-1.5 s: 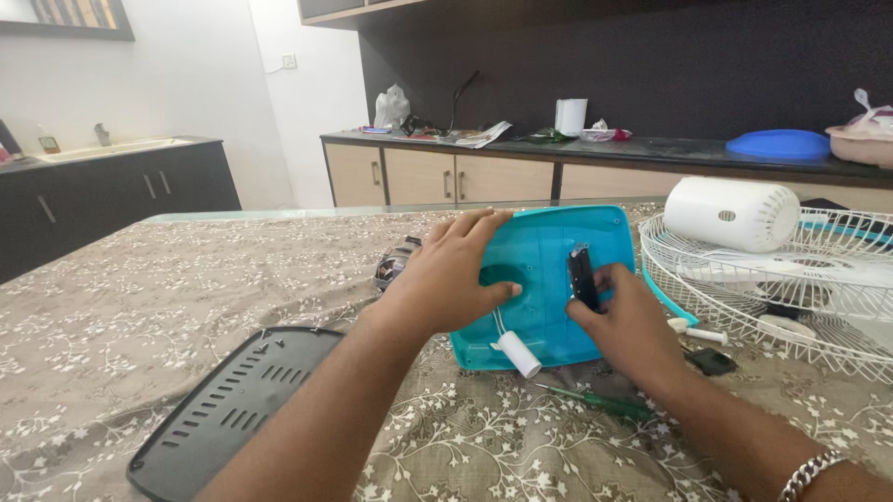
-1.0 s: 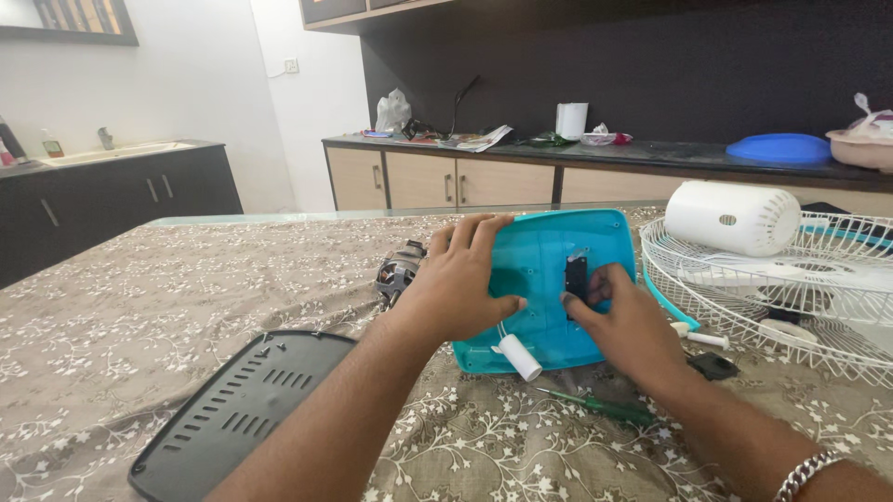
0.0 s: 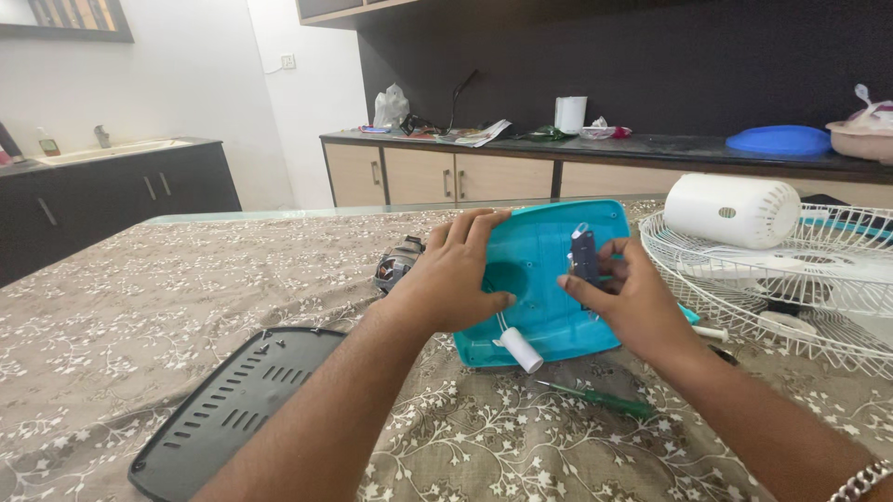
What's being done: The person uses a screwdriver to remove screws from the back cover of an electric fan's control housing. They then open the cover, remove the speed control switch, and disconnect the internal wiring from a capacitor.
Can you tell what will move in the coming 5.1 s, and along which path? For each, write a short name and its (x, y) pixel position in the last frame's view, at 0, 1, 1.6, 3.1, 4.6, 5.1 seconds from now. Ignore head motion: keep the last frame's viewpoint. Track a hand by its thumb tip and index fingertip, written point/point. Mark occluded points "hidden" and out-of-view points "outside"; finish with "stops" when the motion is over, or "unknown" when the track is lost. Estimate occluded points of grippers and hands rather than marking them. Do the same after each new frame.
black speed control switch: (583, 261) (562, 335) (680, 360) (691, 388) stops
white cylindrical capacitor with wires: (520, 349) (520, 349) (520, 349) (552, 329) (555, 380) (571, 372)
left hand: (507, 304)/(502, 210) (544, 366)/(541, 314) (474, 307)/(427, 282) (469, 316)/(434, 287) (504, 308)/(515, 317) (507, 310)/(499, 294)
right hand: (564, 281)/(593, 260) (561, 372)/(559, 300) (664, 382)/(669, 349) (525, 329)/(534, 322) (534, 331)/(518, 324) (535, 311)/(524, 325)

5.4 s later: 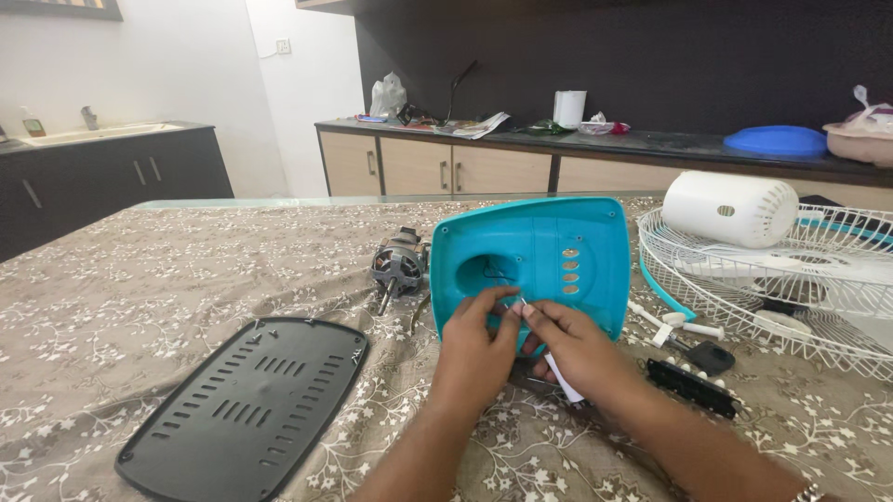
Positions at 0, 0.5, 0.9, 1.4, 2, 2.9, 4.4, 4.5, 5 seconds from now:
white cylindrical capacitor with wires: (564, 378) hidden hidden hidden hidden hidden (575, 357) (575, 358) (584, 362)
left hand: (517, 309)/(515, 291) (510, 311)/(509, 325) (512, 320)/(511, 323) (518, 321)/(506, 320) (521, 322)/(517, 306) (507, 311)/(504, 312) (507, 295)/(521, 332) (511, 304)/(522, 330) (524, 316)/(510, 311)
right hand: (528, 310)/(511, 321) (527, 322)/(525, 313) (525, 321)/(526, 315) (530, 320)/(525, 321) (535, 317)/(526, 314) (526, 325)/(521, 320) (540, 321)/(532, 313) stops

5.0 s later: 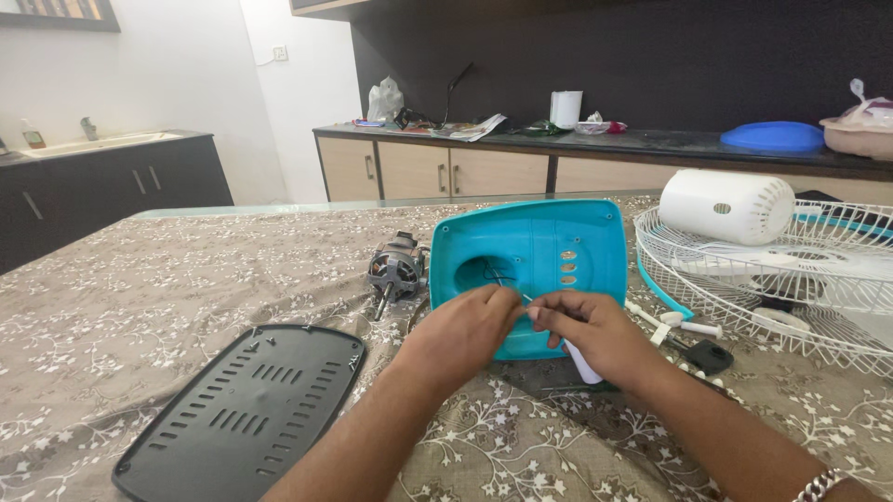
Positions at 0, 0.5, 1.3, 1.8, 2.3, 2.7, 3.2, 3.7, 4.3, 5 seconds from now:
left hand: (522, 316)/(509, 311) (514, 306)/(525, 331) (520, 310)/(524, 329) (512, 306)/(500, 300) (517, 317)/(517, 326) (514, 310)/(508, 301) (520, 311)/(517, 319) (515, 308)/(505, 321) stops

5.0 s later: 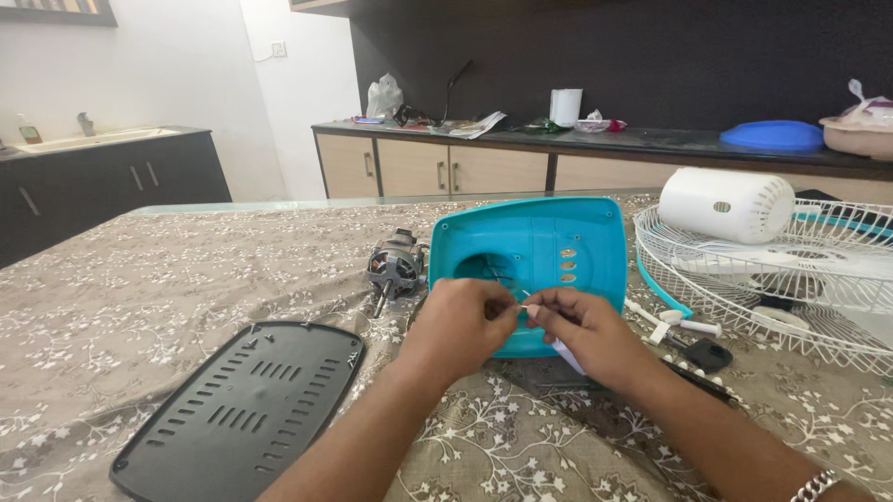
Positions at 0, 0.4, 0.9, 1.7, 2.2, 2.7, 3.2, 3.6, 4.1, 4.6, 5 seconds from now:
white cylindrical capacitor with wires: (569, 356) (571, 354) (568, 355) (563, 355) (545, 363) (561, 361) (553, 363) hidden hidden hidden hidden
left hand: (509, 316)/(503, 313) (511, 308)/(505, 327) (519, 311)/(516, 317) (502, 317)/(495, 310) (502, 332)/(497, 321) (507, 306)/(503, 311) (495, 304)/(509, 310) (495, 304)/(504, 310) (498, 307)/(505, 308) (501, 307)/(508, 309) (482, 302)/(494, 305)
right hand: (533, 311)/(522, 311) (539, 306)/(529, 310) (534, 311)/(523, 313) (535, 385)/(524, 320) (513, 317)/(520, 306) (529, 313)/(521, 322) (517, 322)/(509, 323) (517, 330)/(512, 329) (523, 333)/(523, 333) (524, 332)/(526, 334) (529, 319)/(528, 323)

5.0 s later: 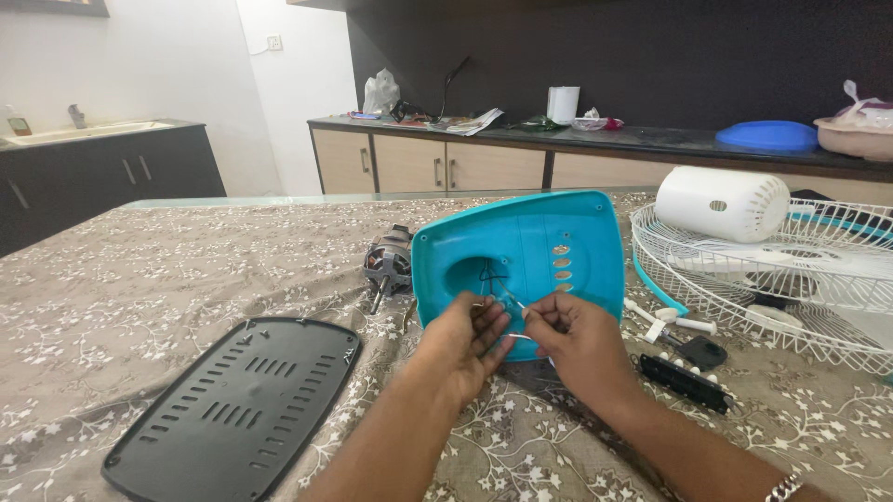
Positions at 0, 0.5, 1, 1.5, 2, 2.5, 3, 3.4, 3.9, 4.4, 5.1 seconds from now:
left hand: (480, 299)/(493, 302) (496, 292)/(500, 302) (504, 297)/(502, 308) (507, 297)/(509, 307) (506, 297)/(511, 305) (506, 297)/(512, 308) (504, 296)/(509, 308) (498, 300)/(511, 302) (504, 296)/(512, 305) (509, 301)/(511, 309) (488, 296)/(499, 299)
right hand: (528, 316)/(527, 320) (520, 318)/(515, 311) (517, 324)/(518, 321) (516, 329)/(526, 324) (514, 326)/(528, 323) (519, 317)/(524, 324) (524, 310)/(518, 331) (535, 305)/(526, 321) (521, 314)/(529, 321) (512, 324)/(528, 320) (532, 302)/(535, 303)

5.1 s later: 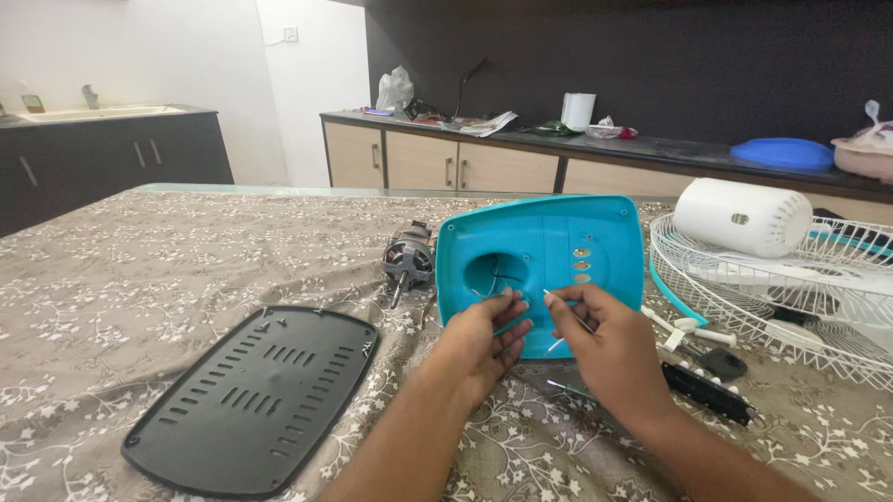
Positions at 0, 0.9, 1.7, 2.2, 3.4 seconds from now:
left hand: (505, 295)/(515, 299) (550, 310)/(548, 307) (513, 287)/(524, 302) (538, 300)/(536, 304) (539, 306)/(549, 331)
right hand: (552, 303)/(554, 304) (570, 323)/(564, 303) (563, 317)/(559, 309) (569, 316)/(563, 303) (578, 321)/(571, 303)

